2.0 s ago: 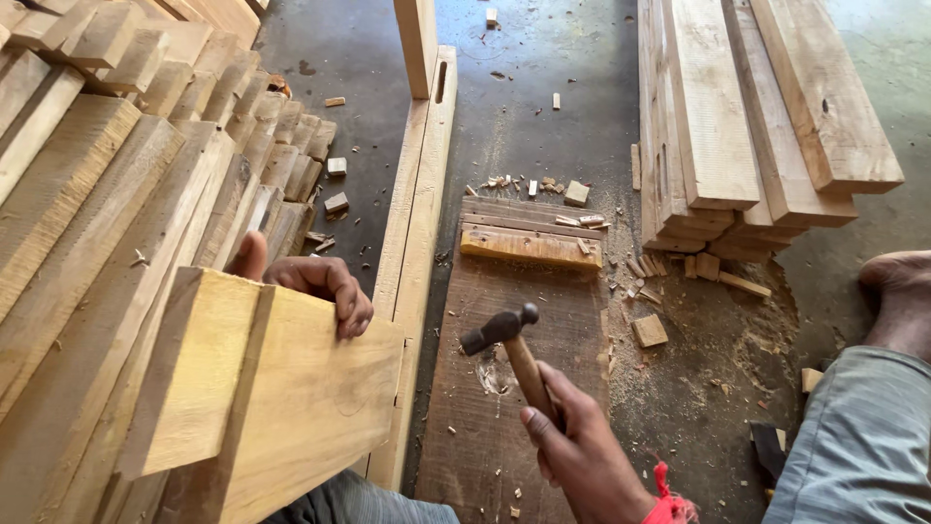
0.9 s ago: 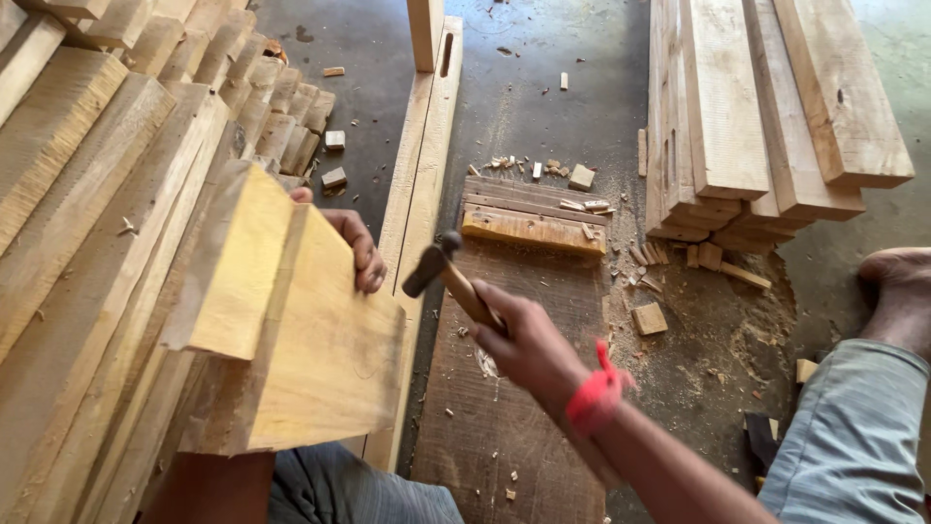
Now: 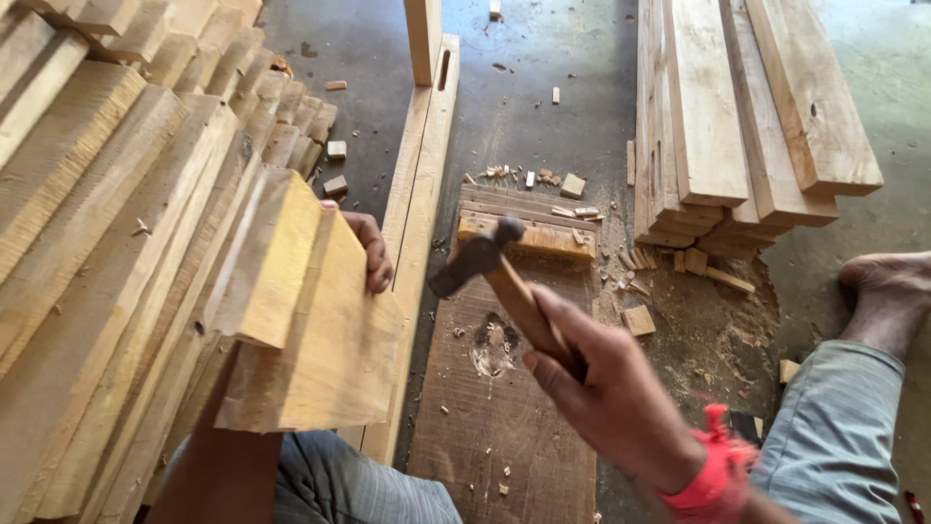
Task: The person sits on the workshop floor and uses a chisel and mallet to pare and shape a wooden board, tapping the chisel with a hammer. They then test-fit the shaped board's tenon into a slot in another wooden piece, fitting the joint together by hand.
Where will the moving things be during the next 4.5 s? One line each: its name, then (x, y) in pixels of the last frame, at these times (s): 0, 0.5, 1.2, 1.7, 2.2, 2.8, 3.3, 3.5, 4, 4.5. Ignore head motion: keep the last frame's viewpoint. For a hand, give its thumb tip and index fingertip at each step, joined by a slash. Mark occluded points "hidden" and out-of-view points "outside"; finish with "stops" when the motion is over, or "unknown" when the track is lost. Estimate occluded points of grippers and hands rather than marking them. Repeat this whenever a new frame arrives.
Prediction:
ball-peen hammer with wooden handle: (503, 285) (339, 214) (586, 85) (357, 124) (320, 123) outside (599, 331) (560, 466) stops
short wooden board with tenons: (313, 320) (311, 309) (340, 281) (342, 294) (340, 290) (329, 315) (211, 313) (230, 295) (279, 318) (251, 324)
left hand: (333, 198)/(364, 256) (326, 208)/(374, 244) (330, 194)/(397, 207) (378, 192)/(409, 225) (350, 197)/(396, 225) (295, 245)/(372, 244) (189, 213)/(222, 243) (212, 248)/(235, 249) (213, 287)/(257, 273) (188, 305)/(241, 283)
right hand: (536, 359)/(527, 298) (494, 280)/(409, 187) (698, 244)/(693, 106) (544, 229)/(470, 131) (534, 257)/(468, 150) (543, 206)/(566, 196) (614, 408)/(622, 421) (553, 485)/(560, 460) (443, 365)/(447, 340) (380, 395)/(421, 356)

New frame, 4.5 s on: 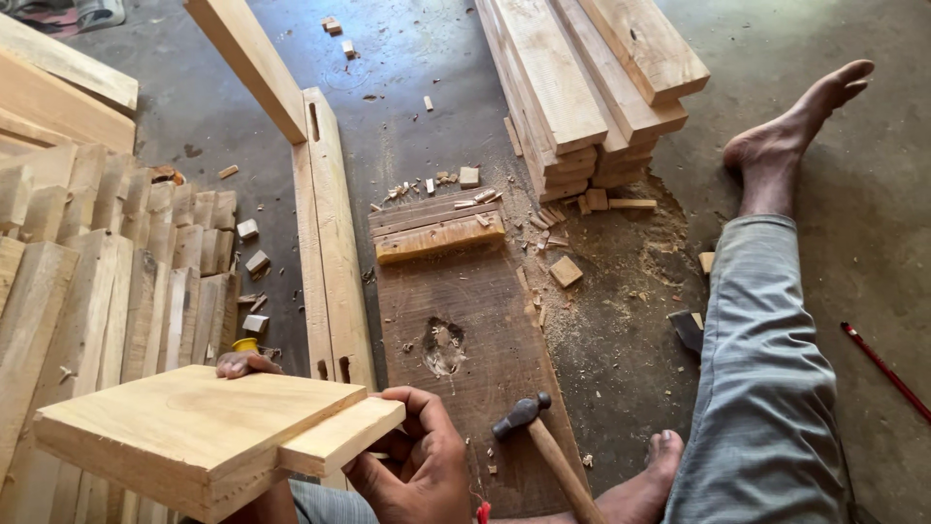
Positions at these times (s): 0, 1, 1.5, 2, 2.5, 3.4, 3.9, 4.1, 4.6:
short wooden board with tenons: (215, 425) (441, 331) (436, 337) (434, 299) (445, 312) (489, 296) (490, 300) (482, 296) (499, 280)
wide chisel with yellow handle: (687, 333) (687, 333) (687, 333) (687, 333) (689, 345) (594, 323) (587, 270) (608, 322) (714, 445)
left hand: (158, 431)/(202, 390) (374, 332)/(373, 332) (389, 325)/(390, 343) (446, 299)/(454, 277) (464, 297)/(452, 277) (462, 272)/(402, 242) (473, 368)/(452, 331) (477, 346)/(464, 342) (532, 363)/(471, 312)
right hand: (346, 440)/(381, 389) (575, 358)/(555, 352) (588, 326)/(561, 332) (572, 278)/(551, 285) (692, 379)/(709, 359) (589, 331)/(593, 328) (575, 240)/(574, 223) (597, 282)/(596, 269) (677, 429)/(684, 398)

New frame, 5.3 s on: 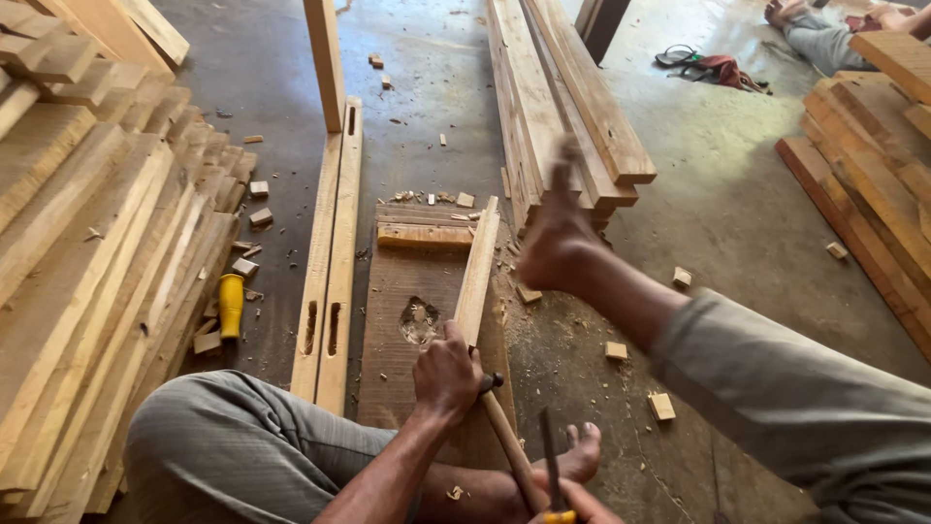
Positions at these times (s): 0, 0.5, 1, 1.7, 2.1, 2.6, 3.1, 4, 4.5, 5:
ball-peen hammer with wooden handle: (500, 425) (500, 425) (500, 425) (500, 425) (496, 425) (493, 423) (491, 422) (489, 421) (489, 421) (578, 372)
short wooden board with tenons: (474, 284) (470, 316) stops
wide chisel with yellow handle: (556, 502) (546, 459) (539, 423) (449, 259) (443, 300) (449, 298) (443, 295) (439, 304) (448, 299) (500, 305)
left hand: (473, 348)/(455, 331) (475, 369)/(460, 357) (483, 379)/(457, 344) (495, 311)/(491, 296) (469, 321)/(465, 324) (467, 321)/(462, 320) (451, 302)/(447, 300) (443, 318)/(439, 315) (463, 314)/(459, 313) (531, 342)/(522, 343)
right hand: (553, 270)/(542, 173) (494, 263)/(492, 187) (513, 344)/(518, 289) (575, 388)/(557, 394) (505, 461)/(514, 444) (498, 462)/(511, 440) (494, 460)/(507, 435) (492, 459)/(506, 436) (497, 459)/(507, 433) (577, 434)/(582, 419)

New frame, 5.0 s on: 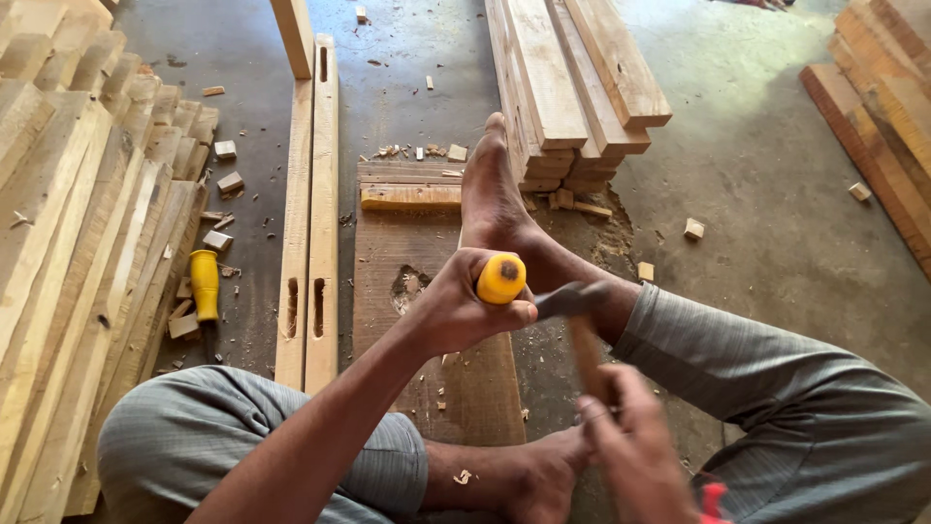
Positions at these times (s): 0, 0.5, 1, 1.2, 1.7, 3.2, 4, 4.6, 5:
ball-peen hammer with wooden handle: (583, 342) (698, 252) (703, 223) (593, 261) (603, 273) (679, 243) (618, 276) (578, 302) (540, 302)
wide chisel with yellow handle: (498, 284) (519, 282) (512, 280) (507, 278) (516, 284) (498, 282) (497, 286) (487, 292) (483, 302)
left hand: (533, 314)/(523, 315) (544, 315)/(532, 309) (534, 312)/(526, 309) (530, 312)/(524, 306) (535, 317)/(529, 311) (518, 315)/(508, 314) (513, 318)/(506, 317) (505, 320)/(499, 320) (502, 327)/(494, 327)
right hand: (582, 401)/(587, 385) (701, 352)/(736, 250) (676, 330)/(702, 216) (636, 346)/(631, 244) (641, 359)/(652, 263) (643, 339)/(683, 246) (598, 339)/(624, 265) (571, 346)/(578, 279) (562, 363)/(568, 295)

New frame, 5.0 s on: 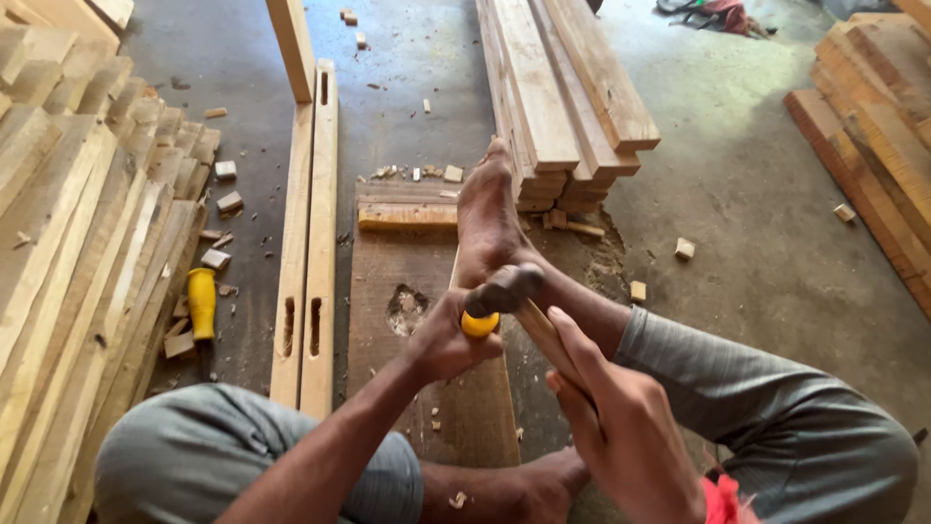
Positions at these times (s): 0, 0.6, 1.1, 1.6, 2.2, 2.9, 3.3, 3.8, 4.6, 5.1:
ball-peen hammer with wooden handle: (534, 320) (646, 338) (642, 337) (632, 288) (580, 308) (598, 298) (579, 320) (564, 318) (596, 321) (623, 329)
wide chisel with yellow handle: (479, 320) (520, 299) (522, 287) (518, 299) (512, 312) (506, 316) (506, 321) (498, 323) (491, 324) (498, 321)
left hand: (497, 344)/(489, 345) (540, 334)/(535, 331) (542, 322)/(542, 318) (535, 334)/(530, 331) (530, 344)/(524, 339) (519, 344)/(512, 342) (520, 347)/(510, 343) (515, 348)/(505, 346) (507, 352)/(499, 351) (514, 347)/(505, 342)
right hand: (556, 381)/(562, 313) (639, 411)/(667, 343) (638, 406)/(666, 338) (631, 358)/(648, 284) (603, 368)/(616, 302) (609, 363)/(618, 296) (593, 372)/(600, 330) (583, 375)/(599, 369) (573, 371)/(596, 380) (604, 387)/(616, 388)

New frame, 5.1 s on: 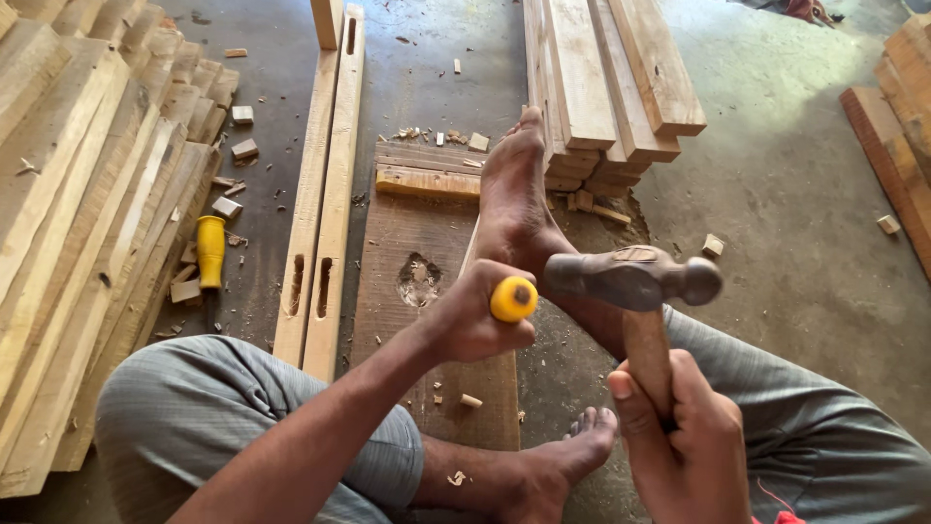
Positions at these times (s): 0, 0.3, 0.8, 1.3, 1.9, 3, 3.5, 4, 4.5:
ball-peen hammer with wooden handle: (643, 323) (600, 307) (633, 323) (588, 313) (686, 305) (629, 311) (575, 326) (611, 331) (585, 319)
wide chisel with yellow handle: (511, 300) (511, 304) (518, 310) (515, 311) (509, 301) (506, 306) (499, 309) (476, 281) (487, 295)
left hand: (524, 328)/(515, 323) (526, 333)/(522, 327) (529, 337)/(524, 329) (526, 334)/(513, 330) (521, 330)/(511, 324) (518, 339)/(508, 333) (509, 338)/(506, 329) (495, 307)/(493, 301) (503, 318)/(499, 318)
right hand: (615, 380)/(627, 383) (598, 365)/(617, 377) (606, 366)/(620, 371) (603, 364)/(619, 369) (610, 353)/(629, 365) (589, 360)/(610, 373) (568, 373)/(587, 385) (593, 381)/(611, 400) (571, 365)/(591, 383)

